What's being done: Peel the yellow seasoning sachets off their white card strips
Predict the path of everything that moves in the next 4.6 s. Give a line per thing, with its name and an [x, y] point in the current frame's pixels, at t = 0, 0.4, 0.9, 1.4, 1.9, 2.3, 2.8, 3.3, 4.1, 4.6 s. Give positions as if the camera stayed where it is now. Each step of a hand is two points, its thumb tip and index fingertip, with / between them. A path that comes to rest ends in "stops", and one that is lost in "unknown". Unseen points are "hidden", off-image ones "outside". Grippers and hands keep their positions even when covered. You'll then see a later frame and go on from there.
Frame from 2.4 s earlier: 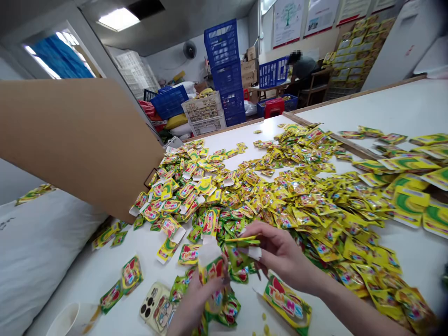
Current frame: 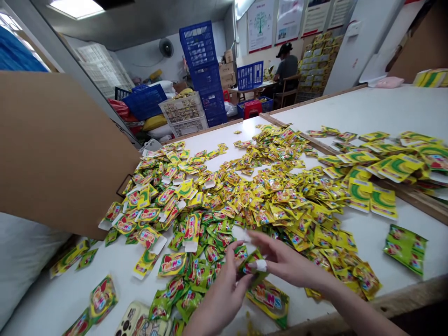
yellow-green pouch with white flap: [192, 231] [193, 229] [220, 240] [232, 261] [242, 281] [278, 238] [338, 171] stops
bunch of yellow and green sachets: [249, 260] [259, 255] [252, 251] [245, 241] [244, 267] hidden hidden hidden hidden hidden
bunch of yellow and green sachets: hidden hidden hidden hidden hidden hidden hidden [307, 229] [258, 246] [248, 255]
left hand: [252, 274]/[244, 243] [197, 229]/[179, 214] [228, 259]/[199, 228] [249, 270]/[246, 262] [264, 295]/[255, 273] [255, 271]/[243, 236] [232, 256]/[236, 251] [299, 270]/[292, 252] [256, 253]/[249, 234] [243, 250]/[238, 240]
right hand: [255, 264]/[247, 245] [258, 247]/[257, 249] [251, 246]/[245, 245] [252, 240]/[248, 233] [264, 264]/[249, 268] [304, 237]/[295, 237] [286, 265]/[268, 252] [313, 232]/[303, 219] [268, 247]/[268, 244] [252, 246]/[251, 231]

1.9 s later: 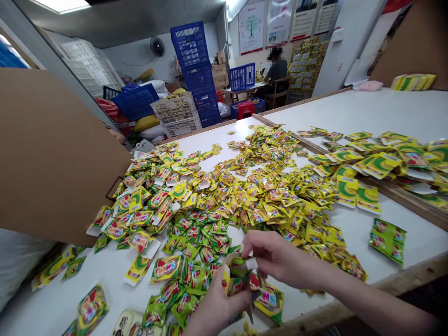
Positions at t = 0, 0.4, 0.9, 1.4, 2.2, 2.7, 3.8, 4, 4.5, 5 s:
yellow-green pouch with white flap: [237, 280] [271, 235] [325, 168] stops
yellow-green pouch with white flap: [268, 300] [268, 300] [268, 300] [268, 300] [268, 300] [268, 300] [236, 270] [241, 287] [247, 284] [249, 292]
bunch of yellow and green sachets: hidden hidden hidden [298, 225] [252, 244] [243, 253] [252, 280] [249, 251] [250, 270] hidden
left hand: [258, 292]/[250, 271] [249, 269]/[237, 234] [227, 255]/[230, 251] [292, 265]/[285, 248] [251, 250]/[243, 233] [237, 249]/[232, 239] [239, 259]/[242, 251] [260, 285]/[248, 275] [263, 285]/[255, 276] [277, 301]/[264, 262]
right hand: [258, 261]/[243, 266] [296, 232]/[287, 233] [279, 261]/[262, 250] [304, 228]/[295, 215] [261, 244]/[262, 241] [246, 244]/[245, 229] [263, 281]/[258, 270] [261, 257]/[259, 251] [269, 275]/[247, 274] [267, 298]/[253, 302]

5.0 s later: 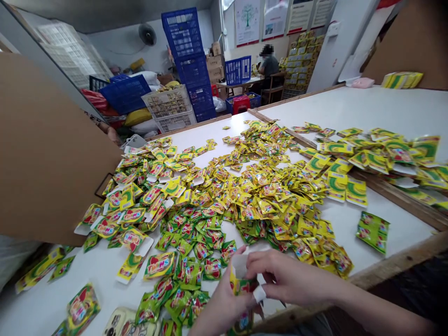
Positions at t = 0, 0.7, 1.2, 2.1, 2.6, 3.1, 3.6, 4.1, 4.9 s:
yellow-green pouch with white flap: [136, 241] [136, 241] [136, 241] [132, 247] [177, 267] [218, 283] [227, 294] [240, 304] [252, 309]
bunch of yellow and green sachets: hidden [290, 271] [247, 272] [245, 256] [239, 244] [227, 260] [228, 270] [239, 279] hidden
left hand: [269, 295]/[258, 257] [227, 256]/[230, 244] [228, 251]/[235, 248] [122, 250]/[139, 231] [185, 264]/[186, 253] [242, 286]/[230, 278] [247, 293]/[237, 283] [260, 316]/[253, 296] outside/[268, 296]
right hand: [260, 293]/[246, 298] [312, 284]/[284, 261] [261, 261]/[248, 262] [248, 256]/[245, 251] [241, 252]/[243, 247] [239, 261]/[234, 266] [241, 260]/[232, 263] [256, 273]/[241, 271] [267, 302]/[252, 318]

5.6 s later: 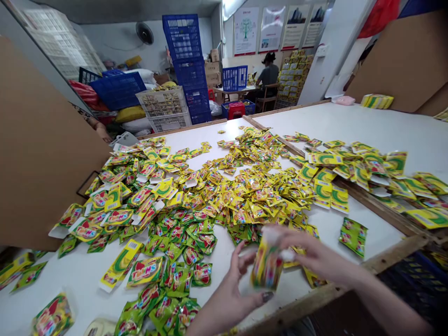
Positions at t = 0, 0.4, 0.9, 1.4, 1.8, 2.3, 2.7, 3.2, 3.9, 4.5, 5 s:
yellow-green pouch with white flap: [146, 272] [146, 272] [146, 272] [146, 272] [146, 272] [185, 258] [194, 276] [213, 291] [234, 290] [343, 182] hidden
bunch of yellow and green sachets: hidden hidden [235, 219] [204, 264] [226, 256] [211, 272] [237, 240] hidden hidden hidden hidden
left hand: [264, 290]/[247, 244] [209, 285]/[205, 262] [204, 254]/[199, 244] [200, 258]/[200, 248] [137, 266]/[129, 266] [186, 257]/[177, 249] [208, 270]/[207, 259] [237, 300]/[227, 287] [250, 323]/[228, 249] [187, 253]/[181, 252] [187, 249]/[204, 248]
right hand: [288, 250]/[283, 253] [248, 226]/[241, 212] [243, 223]/[238, 221] [214, 262]/[217, 240] [225, 258]/[222, 257] [211, 276]/[206, 268] [231, 249]/[230, 241] [233, 275]/[216, 285] [252, 273]/[245, 286] [262, 222]/[254, 208] [227, 233]/[225, 237]

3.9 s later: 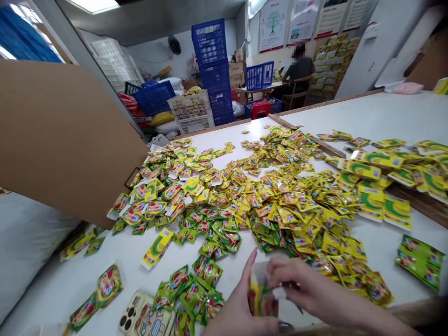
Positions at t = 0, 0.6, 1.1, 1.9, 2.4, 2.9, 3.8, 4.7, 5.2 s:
yellow-green pouch with white flap: [262, 291] [405, 189] hidden hidden hidden hidden hidden hidden hidden
yellow-green pouch with white flap: [158, 247] [158, 247] [158, 247] [158, 245] [216, 257] [224, 264] [239, 277] [359, 185] hidden
bunch of yellow and green sachets: hidden hidden [238, 248] [257, 257] [238, 263] [253, 232] [243, 263] hidden hidden
left hand: [282, 327]/[255, 250] [213, 248]/[207, 246] [216, 242]/[230, 244] [169, 246]/[156, 233] [196, 261]/[207, 239] unknown
right hand: [283, 278]/[274, 289] [292, 227]/[283, 211] [255, 233]/[253, 237] [267, 256]/[258, 259] [241, 269]/[228, 267] [249, 238]/[248, 235] [251, 270]/[239, 274] [362, 207]/[351, 197] [312, 245]/[298, 243]

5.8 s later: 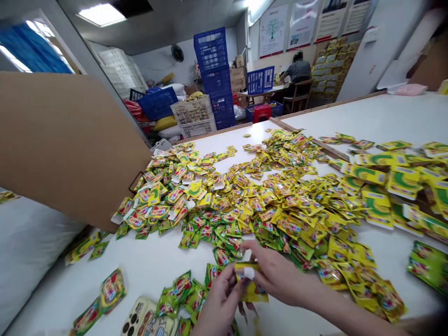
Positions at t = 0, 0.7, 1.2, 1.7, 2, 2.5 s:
yellow-green pouch with white flap: hidden [185, 211] [213, 247] [250, 278] [245, 274] [253, 282]
bunch of yellow and green sachets: [250, 283] [273, 262] [253, 271] [263, 245] [259, 256] [262, 262]
left hand: [248, 277]/[250, 272] [191, 222]/[189, 224] [216, 236]/[210, 233] [269, 283]/[262, 272] [269, 289]/[254, 279] [278, 299]/[261, 287]
right hand: [248, 272]/[239, 254] [271, 262]/[271, 264] [258, 278]/[250, 263] [267, 246]/[266, 240] [268, 258]/[260, 256] [275, 266]/[261, 263]

